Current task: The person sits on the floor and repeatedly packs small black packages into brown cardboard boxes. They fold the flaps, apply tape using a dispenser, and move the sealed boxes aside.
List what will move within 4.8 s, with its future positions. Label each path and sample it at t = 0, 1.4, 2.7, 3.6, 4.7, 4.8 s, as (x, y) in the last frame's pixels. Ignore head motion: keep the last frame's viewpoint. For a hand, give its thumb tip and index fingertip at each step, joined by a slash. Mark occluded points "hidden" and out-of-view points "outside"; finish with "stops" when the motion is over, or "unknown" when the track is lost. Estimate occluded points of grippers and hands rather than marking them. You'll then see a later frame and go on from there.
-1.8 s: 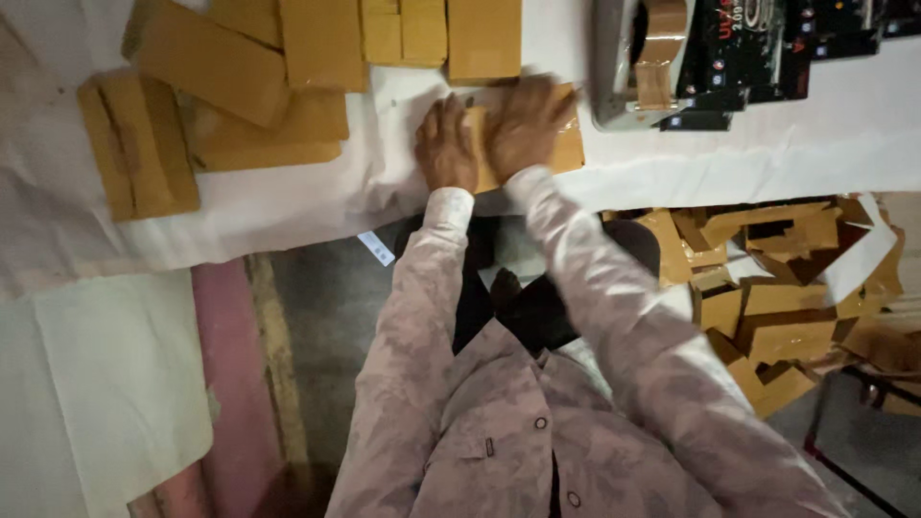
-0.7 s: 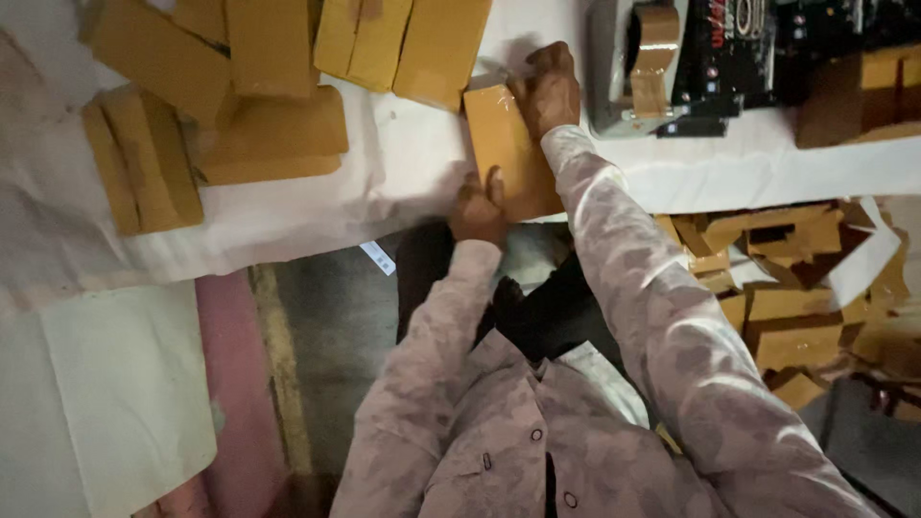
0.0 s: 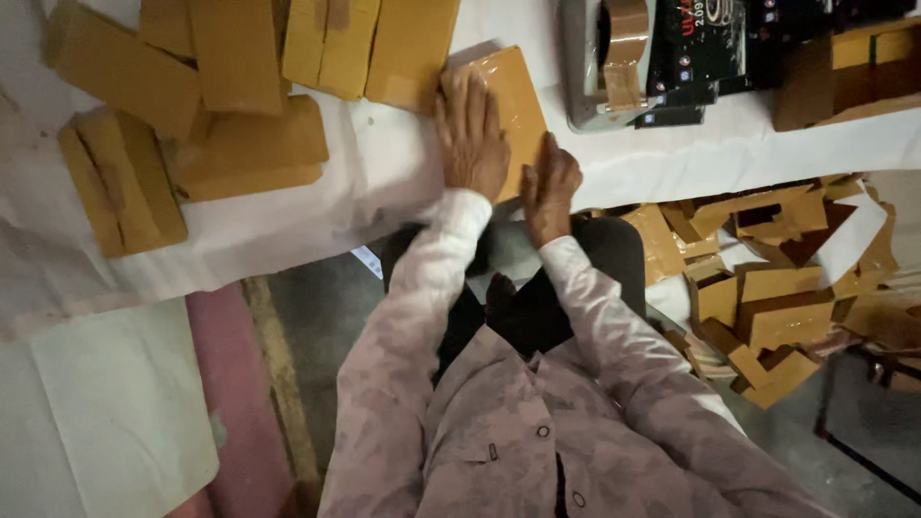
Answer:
taped brown cardboard box: (499, 124) (481, 154) (508, 177) (646, 217) hidden hidden
left hand: (505, 136)/(487, 85) (448, 143)/(423, 123) (423, 147)/(418, 144) (437, 147)/(423, 147) (417, 138)/(414, 140) (411, 144)/(410, 142)
right hand: (529, 168)/(556, 136) (457, 131)/(474, 95) (552, 203)/(556, 190) (690, 267)/(686, 258) (644, 264)/(642, 248) (644, 273)/(645, 261)

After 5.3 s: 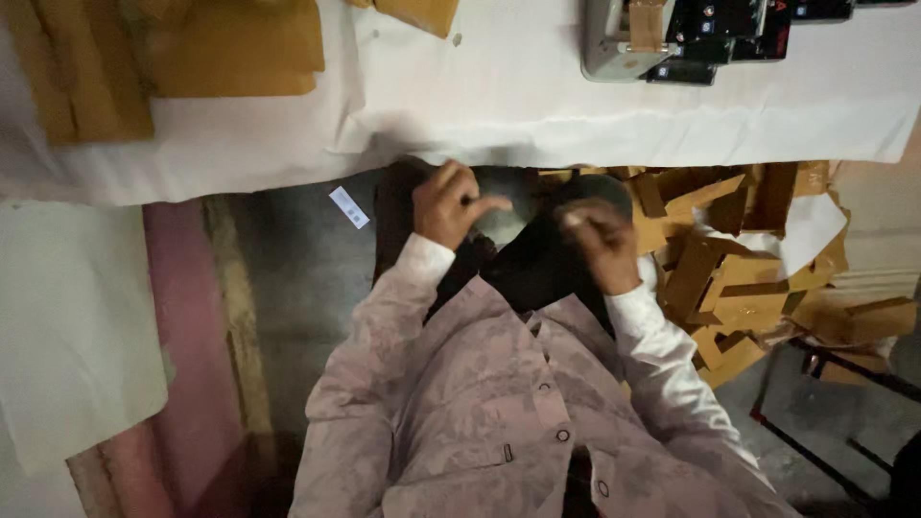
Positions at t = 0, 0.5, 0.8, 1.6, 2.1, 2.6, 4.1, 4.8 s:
brown cardboard box with folding flaps: (86, 69) (86, 69) (86, 69) (86, 69) (86, 69) (86, 69) (86, 69) outside
plain brown cardboard box: (420, 13) (420, 13) (420, 13) (420, 13) (420, 13) (420, 13) outside outside
left hand: (510, 202)/(466, 200) (511, 256)/(471, 244) (472, 212)/(461, 214) (432, 176)/(422, 178) (409, 154)/(411, 148) (414, 118)/(411, 120) (416, 9)/outside (68, 79)/(4, 81)
right hand: (573, 221)/(568, 218) (516, 245)/(518, 246) (522, 240)/(529, 240) (547, 229)/(562, 233) (546, 217)/(553, 215) (549, 165)/(548, 181) (458, 125)/(451, 75) (475, 124)/(472, 66)

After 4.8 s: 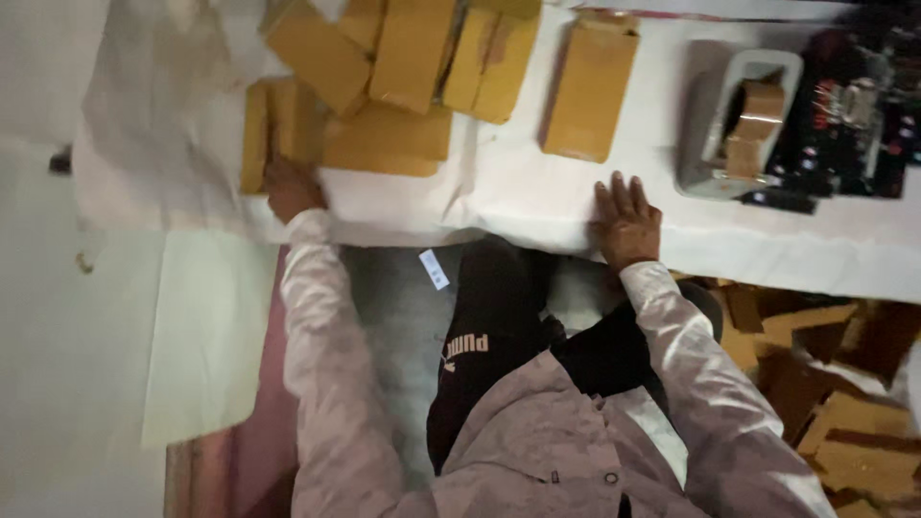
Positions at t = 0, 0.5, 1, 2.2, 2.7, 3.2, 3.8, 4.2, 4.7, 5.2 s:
brown cardboard box with folding flaps: (282, 135) (452, 173) (632, 197) (619, 179) (645, 178) (654, 175) (656, 176) (676, 168) (672, 171) (650, 169)
plain brown cardboard box: (590, 89) (594, 77) (576, 74) stops
black ULTRA package: (842, 108) (842, 108) (842, 108) (842, 108) (842, 108) (842, 108) (842, 108) (842, 108) (856, 121) (729, 184)
left hand: (310, 155)/(275, 152) (448, 249)/(418, 219) (593, 248)/(595, 201) (583, 220)/(571, 178) (622, 216)/(607, 188) (609, 209)/(595, 192) (593, 171)/(604, 134) (583, 206)/(607, 123) (599, 223)/(603, 121) (597, 220)/(601, 118)
right hand: (595, 225)/(602, 181) (591, 168)/(599, 127) (681, 210)/(671, 207) (655, 164)/(663, 145) (681, 173)/(686, 158) (689, 176)/(703, 157) (687, 178)/(690, 167) (741, 184)/(754, 176) (829, 157)/(891, 147) (784, 182)/(788, 160)

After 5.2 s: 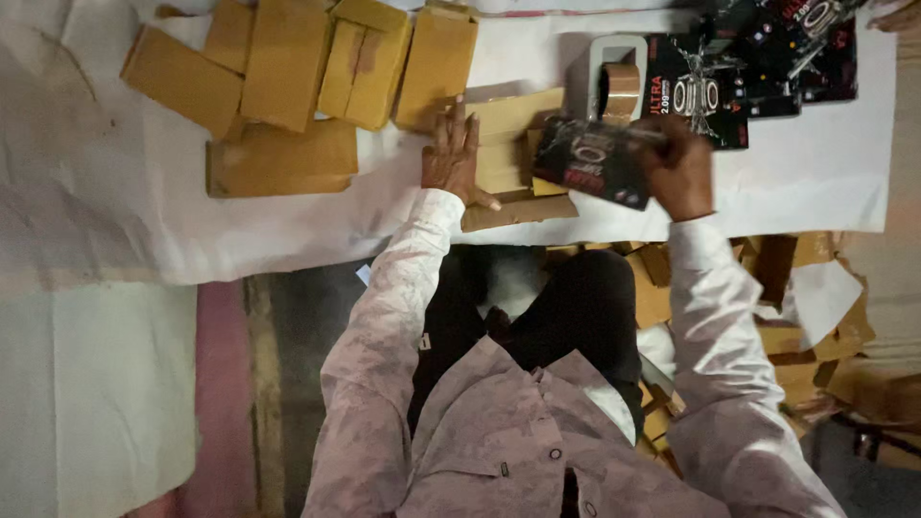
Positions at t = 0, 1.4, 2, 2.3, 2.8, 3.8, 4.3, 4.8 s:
black ULTRA package: (593, 158) (519, 174) (517, 169) (514, 169) (493, 174) hidden hidden hidden
left hand: (493, 212)/(472, 114) (493, 215)/(479, 126) (502, 202)/(487, 141) (488, 207)/(483, 143) (490, 180)/(457, 124) (482, 175)/(460, 144) (506, 165)/(492, 123) (508, 200)/(500, 124)
right hand: (637, 148)/(635, 127) (553, 147)/(560, 127) (564, 173)/(549, 159) (565, 185)/(565, 180) (561, 194)/(558, 169) (517, 177)/(564, 126) (534, 159)/(538, 142) (538, 169)/(544, 157)

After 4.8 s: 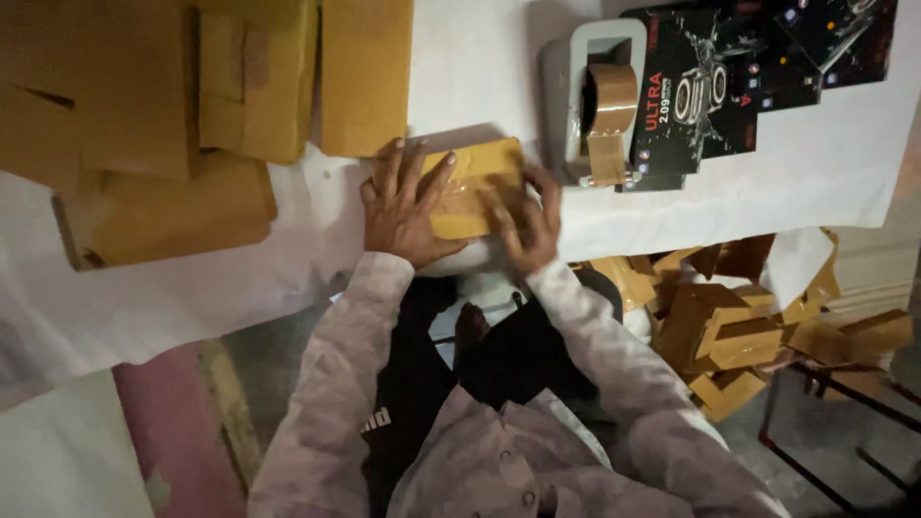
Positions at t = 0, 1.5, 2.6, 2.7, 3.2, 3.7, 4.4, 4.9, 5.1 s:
strip of brown tape: hidden hidden (604, 175) (598, 179) (591, 184) (595, 179) (589, 185) (582, 187) (562, 205)
left hand: (466, 244)/(451, 156) (463, 240)/(448, 156) (458, 250)/(438, 161) (455, 252)/(436, 162) (452, 247)/(431, 161) (451, 249)/(429, 162) (452, 251)/(430, 164) (457, 247)/(425, 159) (457, 250)/(410, 157)
right hand: (500, 210)/(508, 196) (625, 184)/(632, 173) (640, 193)/(622, 198) (635, 185)/(622, 186) (597, 192)/(598, 201) (604, 193)/(609, 196) (594, 193)/(594, 202) (584, 184)/(589, 192) (565, 214)/(572, 216)

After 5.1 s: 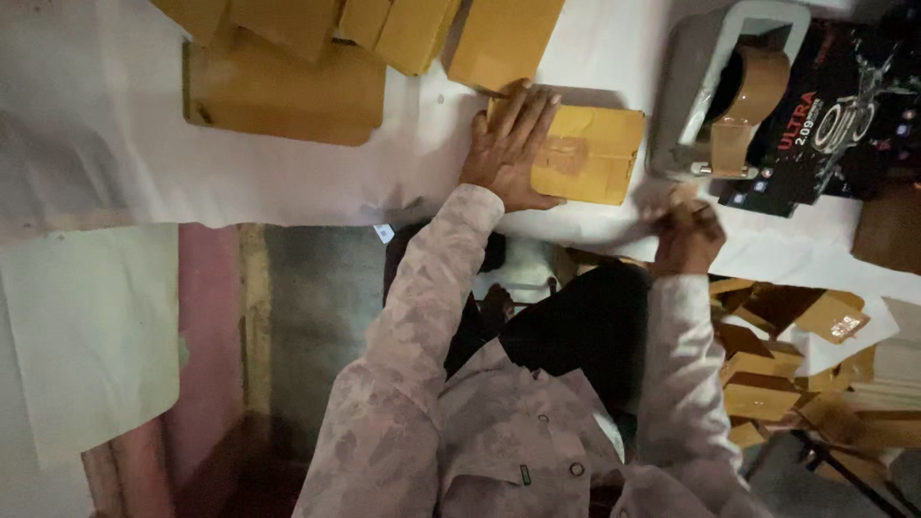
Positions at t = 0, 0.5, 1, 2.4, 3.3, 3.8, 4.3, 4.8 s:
strip of brown tape: (682, 194) (562, 159) hidden (569, 157) stops
strip of brown tape: hidden hidden hidden hidden hidden (740, 174) (719, 183) (643, 237)
left hand: (559, 210)/(553, 99) (563, 207)/(550, 95) (574, 203)/(562, 94) (569, 204)/(593, 125) (568, 213)/(595, 133) (566, 207)/(595, 127) (567, 205)/(592, 127) (566, 204)/(583, 117)
right hand: (677, 206)/(685, 209) (566, 167)/(578, 161) (564, 139)/(622, 111) (714, 194)/(729, 189) (687, 193)/(708, 174) (752, 173)/(744, 164) (765, 192)/(753, 179) (650, 247)/(657, 242)

